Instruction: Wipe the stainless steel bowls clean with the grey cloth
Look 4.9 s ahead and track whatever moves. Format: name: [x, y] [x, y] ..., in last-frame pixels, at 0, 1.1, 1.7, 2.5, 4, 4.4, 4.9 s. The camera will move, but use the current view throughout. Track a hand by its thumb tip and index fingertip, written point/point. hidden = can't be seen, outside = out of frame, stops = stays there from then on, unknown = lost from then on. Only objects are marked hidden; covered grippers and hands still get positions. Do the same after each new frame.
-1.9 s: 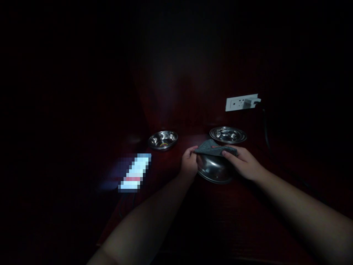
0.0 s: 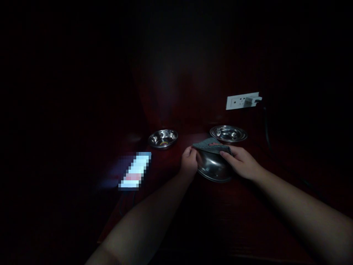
right hand: [220, 153]/[210, 146] [219, 151]/[213, 146] [219, 153]/[211, 147] [221, 149]/[215, 150] [217, 153]/[213, 146] [219, 151]/[212, 142] [225, 150]/[224, 157]

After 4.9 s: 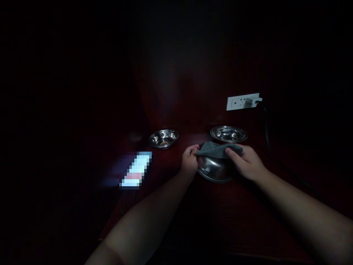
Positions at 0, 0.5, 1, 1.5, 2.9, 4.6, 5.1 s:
grey cloth: [216, 150] [220, 143] [209, 146] [219, 151] [225, 159] hidden [241, 142]
stainless steel bowl: [215, 163] [215, 161] [214, 165] [216, 164] [214, 137] [205, 146] [206, 145]
left hand: [197, 148]/[198, 146] [196, 148]/[198, 146] [197, 149]/[199, 147] [197, 148]/[199, 146] [218, 149]/[201, 126] [200, 160]/[203, 161] [201, 159]/[205, 159]
right hand: [225, 150]/[223, 157] [224, 147]/[223, 152] [218, 157]/[207, 149] [226, 146]/[227, 155] [229, 142]/[226, 150] unknown

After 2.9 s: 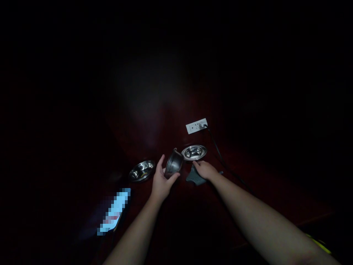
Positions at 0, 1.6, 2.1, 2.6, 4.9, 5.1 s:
grey cloth: [195, 177] hidden [203, 158] [206, 150] hidden [205, 164]
stainless steel bowl: [174, 163] [174, 171] [176, 169] [186, 160] hidden hidden
stack of stainless steel bowls: [194, 152] hidden [193, 151] [193, 142] hidden [193, 152]
left hand: [178, 173]/[165, 157] [171, 185]/[174, 184] [174, 183]/[178, 182] [188, 170]/[191, 170] [189, 167]/[181, 157] [189, 167]/[183, 156]

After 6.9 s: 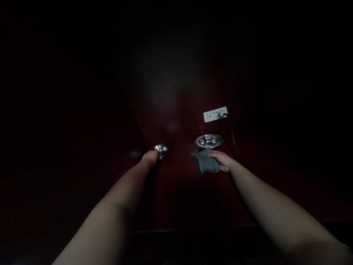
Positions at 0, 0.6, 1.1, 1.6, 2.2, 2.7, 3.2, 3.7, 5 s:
grey cloth: [207, 162] [205, 162] [211, 149] [207, 150] [206, 148] [208, 147] [205, 146] [195, 162] [188, 165]
stainless steel bowl with sticker: [160, 150] [162, 149] [190, 159] [193, 162] [193, 162] [194, 163] [193, 155] [186, 160] [190, 157]
right hand: [207, 156]/[204, 153] [206, 159]/[204, 155] [207, 150]/[207, 148] [202, 147]/[201, 151] [201, 146]/[201, 152] [204, 146]/[204, 151] [198, 148]/[200, 151] [190, 166]/[192, 167] [189, 172]/[192, 175]

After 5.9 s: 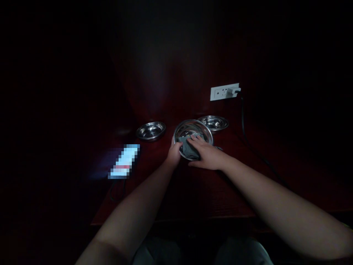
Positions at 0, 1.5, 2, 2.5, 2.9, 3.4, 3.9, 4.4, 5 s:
right hand: [189, 166]/[187, 139] [194, 155]/[193, 155] [192, 157]/[186, 154] [192, 160]/[191, 158] [195, 152]/[193, 154] [193, 153]/[190, 154] [196, 151]/[195, 154] [194, 150]/[192, 153] [196, 150]/[197, 155]

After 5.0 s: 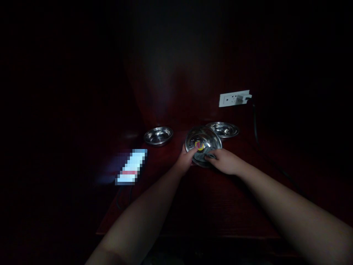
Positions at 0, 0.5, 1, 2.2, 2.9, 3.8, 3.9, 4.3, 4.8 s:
left hand: [198, 147]/[193, 140] [195, 150]/[196, 148] [196, 151]/[194, 145] unknown
right hand: [205, 158]/[206, 163] [202, 159]/[200, 163] [206, 158]/[207, 162] [205, 159]/[206, 163] [203, 160]/[202, 164] [201, 162]/[197, 165] [201, 162]/[198, 165] [203, 158]/[200, 159] [203, 158]/[198, 160]

